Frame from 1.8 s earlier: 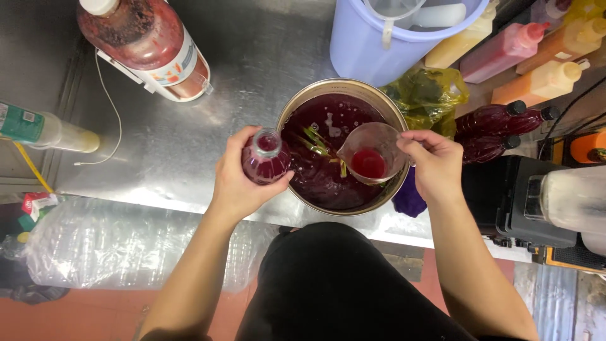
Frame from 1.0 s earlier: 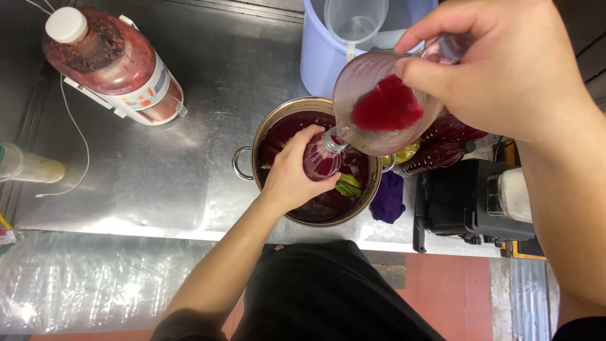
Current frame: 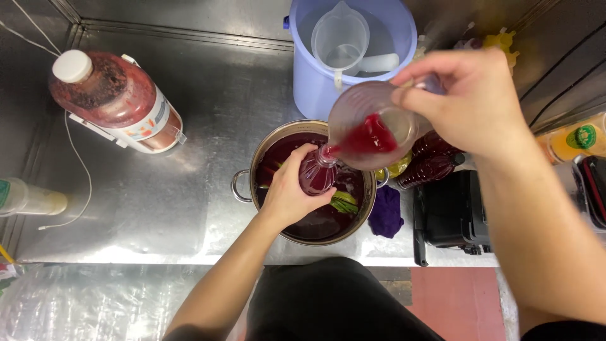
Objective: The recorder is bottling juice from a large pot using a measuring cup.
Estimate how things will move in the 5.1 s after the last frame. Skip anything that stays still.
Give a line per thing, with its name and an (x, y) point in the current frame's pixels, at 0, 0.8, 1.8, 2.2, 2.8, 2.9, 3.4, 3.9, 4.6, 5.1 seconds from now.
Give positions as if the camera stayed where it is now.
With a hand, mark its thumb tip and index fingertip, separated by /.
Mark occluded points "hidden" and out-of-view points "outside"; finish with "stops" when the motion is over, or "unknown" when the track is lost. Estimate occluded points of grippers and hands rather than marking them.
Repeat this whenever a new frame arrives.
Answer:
clear measuring cup with handle: (372, 126) (328, 197) (336, 151) (339, 149) (359, 141) (360, 143) (346, 152) (345, 152) (344, 192) (350, 201)
ribbed clear plastic bottle: (318, 171) (294, 163) (285, 166) (286, 166) (302, 154) (308, 154) (298, 154) (296, 155) (297, 150) (311, 161)
left hand: (334, 191)/(314, 144) (315, 179)/(287, 132) (284, 192)/(291, 142) (281, 193)/(290, 144) (320, 175)/(294, 127) (321, 175)/(301, 124) (294, 179)/(303, 131) (289, 182)/(298, 135) (319, 172)/(291, 121) (337, 184)/(305, 128)
right hand: (395, 96)/(393, 83) (345, 188)/(346, 182) (363, 148)/(364, 140) (367, 148)/(370, 141) (396, 149)/(395, 143) (395, 148)/(396, 140) (373, 152)/(376, 146) (372, 154)/(374, 147) (368, 193)/(372, 187) (371, 208)/(376, 208)

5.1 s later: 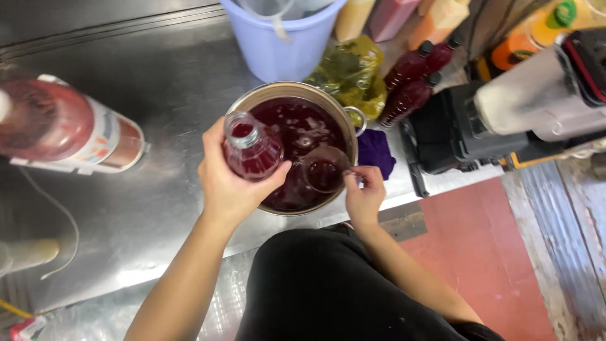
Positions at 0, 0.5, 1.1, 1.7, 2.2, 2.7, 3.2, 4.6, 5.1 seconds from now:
clear measuring cup with handle: (325, 170) (324, 171) (329, 163) (272, 101) (251, 99) (253, 97) (294, 96) (324, 153) (324, 153)
ribbed clear plastic bottle: (253, 150) (278, 156) (248, 164) (254, 151) (268, 153) (273, 150) (271, 149) (287, 180) (318, 154)
left hand: (289, 165)/(234, 116) (310, 171)/(259, 126) (277, 173)/(227, 137) (276, 166)/(241, 124) (286, 170)/(257, 126) (292, 169)/(263, 124) (293, 167)/(261, 122) (323, 180)/(263, 153) (345, 163)/(300, 125)
right hand: (349, 171)/(353, 170) (341, 178)/(351, 176) (362, 160)/(360, 156) (310, 54)/(307, 40) (274, 61)/(272, 42) (275, 59)/(270, 38) (339, 56)/(335, 45) (335, 100)/(335, 99) (385, 66)/(386, 56)

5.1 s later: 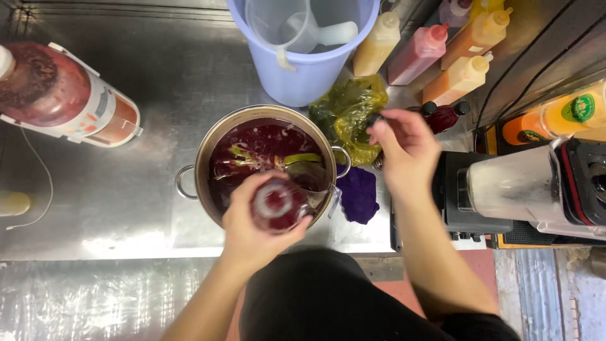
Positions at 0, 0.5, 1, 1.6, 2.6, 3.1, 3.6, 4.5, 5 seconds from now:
ribbed clear plastic bottle: (278, 206) (356, 230) (399, 232) (426, 270) (414, 261) (396, 187) (391, 192) (376, 182) (376, 182)
black bottle cap: (375, 121) (381, 232) (422, 255) (462, 277) hidden hidden (413, 187) hidden hidden
purple cloth: (358, 195) (358, 195) (358, 195) (358, 195) (358, 195) (358, 195) (336, 202) hidden hidden
left hand: (306, 220)/(266, 173) (364, 247)/(360, 180) (402, 253)/(403, 193) (412, 273)/(433, 217) (407, 274)/(413, 233) (357, 241)/(356, 223) (343, 234)/(345, 218) (172, 253)/(169, 251) (207, 269)/(195, 266)
right hand: (377, 128)/(382, 117) (421, 244)/(381, 223) (424, 230)/(457, 219) (450, 298)/(495, 286) (416, 276)/(434, 261) (401, 185)/(412, 179) (401, 185)/(410, 176) (355, 207)/(356, 193) (315, 207)/(327, 197)

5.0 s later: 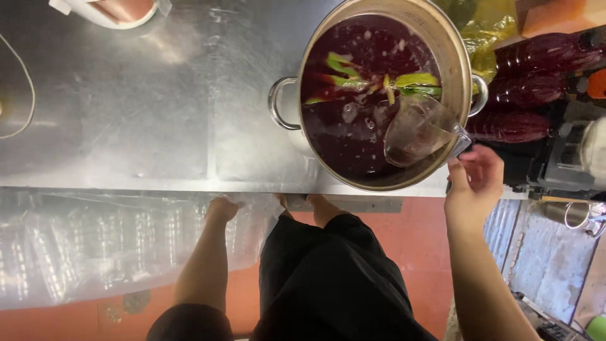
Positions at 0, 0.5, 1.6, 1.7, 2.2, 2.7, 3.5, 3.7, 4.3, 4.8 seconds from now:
clear measuring cup with handle: (422, 131) (429, 136) (389, 139) (384, 133) (384, 137) (442, 112) (395, 130) (392, 131) (432, 115) (470, 112)
ribbed clear plastic bottle: hidden hidden (298, 254) (293, 253) (283, 154) (295, 142) (293, 148) (290, 137) (313, 135) (342, 138)
left hand: (246, 205)/(229, 200) (196, 193)/(187, 202) (257, 215)/(287, 191) (265, 225)/(287, 188) (306, 168)/(288, 113) (320, 157)/(303, 104) (325, 163)/(310, 112) (320, 157)/(318, 107) (337, 152)/(347, 100) (370, 158)/(382, 96)
right hand: (452, 159)/(471, 149) (454, 160)/(472, 152) (398, 149)/(399, 133) (395, 147)/(396, 132) (411, 130)/(414, 117) (419, 133)/(420, 120) (405, 130)/(405, 120) (411, 123)/(412, 113) (473, 109)/(478, 96) (524, 97)/(531, 79)

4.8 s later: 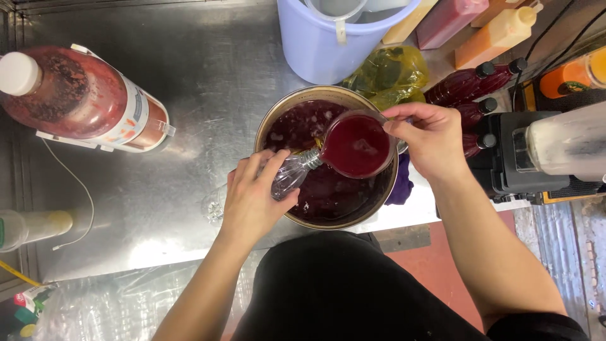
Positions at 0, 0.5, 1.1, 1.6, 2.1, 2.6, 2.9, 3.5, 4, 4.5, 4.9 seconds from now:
right hand: (390, 125)/(387, 112) (392, 115)/(389, 104) (394, 113)/(390, 100) (391, 112)/(386, 100) (387, 114)/(382, 101) (385, 113)/(380, 100) (383, 114)/(377, 101) (380, 113)/(375, 100) (375, 114)/(372, 100) (373, 115)/(368, 99) (370, 116)/(363, 98)

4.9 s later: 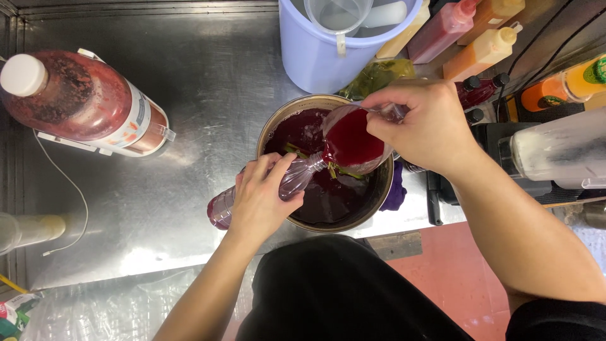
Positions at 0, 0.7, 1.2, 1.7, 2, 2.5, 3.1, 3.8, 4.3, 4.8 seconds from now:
clear measuring cup with handle: (356, 138) (352, 138) (347, 136) (340, 136) (336, 136) (353, 136) (334, 145) (327, 140) (326, 139) (321, 120)
ribbed clear plastic bottle: (269, 189) (269, 188) (269, 188) (269, 189) (268, 189) (270, 187) (275, 181) (273, 179) (273, 178) (278, 175)
left hand: (301, 196)/(292, 156) (300, 196)/(292, 155) (300, 196)/(293, 155) (301, 195)/(292, 155) (302, 194)/(293, 154) (301, 193)/(289, 153) (298, 189)/(285, 149) stops
right hand: (374, 118)/(368, 101) (367, 120)/(361, 103) (360, 122)/(356, 108) (349, 127)/(345, 115) (345, 129)/(339, 119) (374, 116)/(368, 102) (345, 148)/(345, 133) (331, 147)/(330, 137) (340, 139)/(343, 129) (338, 124)/(346, 115)

